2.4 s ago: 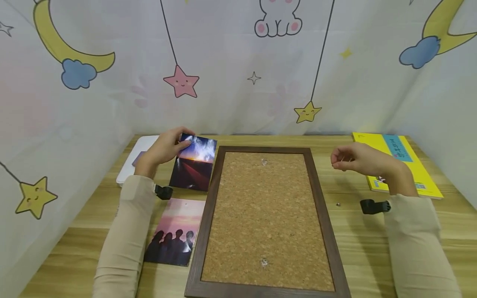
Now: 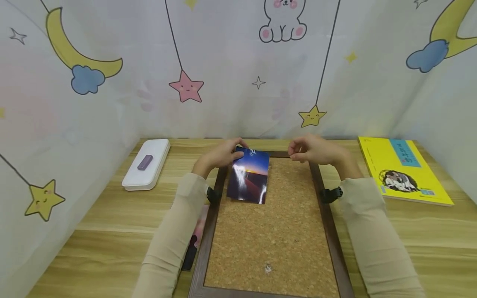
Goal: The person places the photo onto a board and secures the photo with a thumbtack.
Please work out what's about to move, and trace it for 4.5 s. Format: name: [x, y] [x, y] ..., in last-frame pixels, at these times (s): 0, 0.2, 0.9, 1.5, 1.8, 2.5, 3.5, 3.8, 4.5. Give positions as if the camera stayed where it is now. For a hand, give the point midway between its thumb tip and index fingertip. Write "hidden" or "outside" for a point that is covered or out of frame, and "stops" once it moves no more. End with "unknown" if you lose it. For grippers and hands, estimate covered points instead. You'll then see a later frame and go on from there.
blue sunset photo: [249, 175] [253, 177] [264, 183] [268, 183] stops
left hand: [242, 151] [245, 153] [254, 161] [257, 163] [257, 163] [256, 165] [250, 171] [247, 175] [241, 183]
right hand: [286, 157] [283, 156] [267, 159] [262, 163] [261, 165] [263, 165] [270, 172] [272, 176] [279, 180]

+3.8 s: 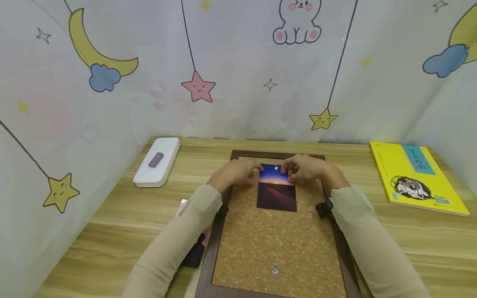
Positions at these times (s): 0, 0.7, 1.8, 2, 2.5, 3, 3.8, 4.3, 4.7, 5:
pink photo with silhouettes: [198, 244] [198, 244] [198, 244] [198, 244] [198, 244] [198, 244] [198, 244] [193, 230] stops
left hand: [256, 176] [250, 184] [240, 193] [237, 194] [227, 193] [213, 198] [197, 203] [194, 203] stops
right hand: [281, 177] [288, 182] [290, 183] [295, 185] [309, 190] [327, 197] [345, 211] stops

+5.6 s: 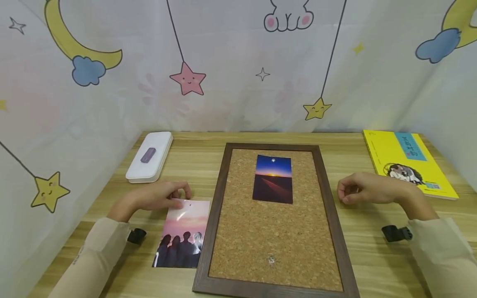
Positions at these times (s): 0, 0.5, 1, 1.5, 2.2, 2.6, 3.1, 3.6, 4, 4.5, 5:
pink photo with silhouettes: [182, 233] [175, 235] [173, 235] [174, 231] [211, 229] [232, 232] [248, 235] [262, 236] [272, 235] stops
left hand: [183, 201] [179, 202] [179, 199] [180, 195] [211, 191] [227, 195] [241, 198] [251, 200] [257, 200] stops
right hand: [336, 200] [331, 198] [316, 195] [303, 198] [296, 205] [297, 202] [295, 198] [287, 195] [276, 198] [270, 206] [268, 205]

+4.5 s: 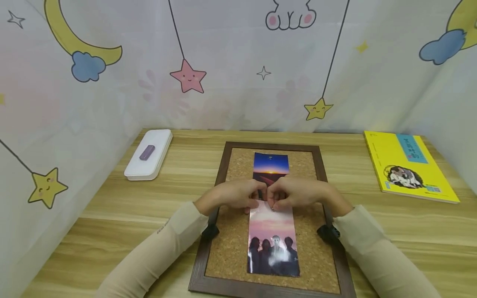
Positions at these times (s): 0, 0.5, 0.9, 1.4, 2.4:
left hand: [257, 202] [257, 203] [256, 202] [253, 203] [248, 203]

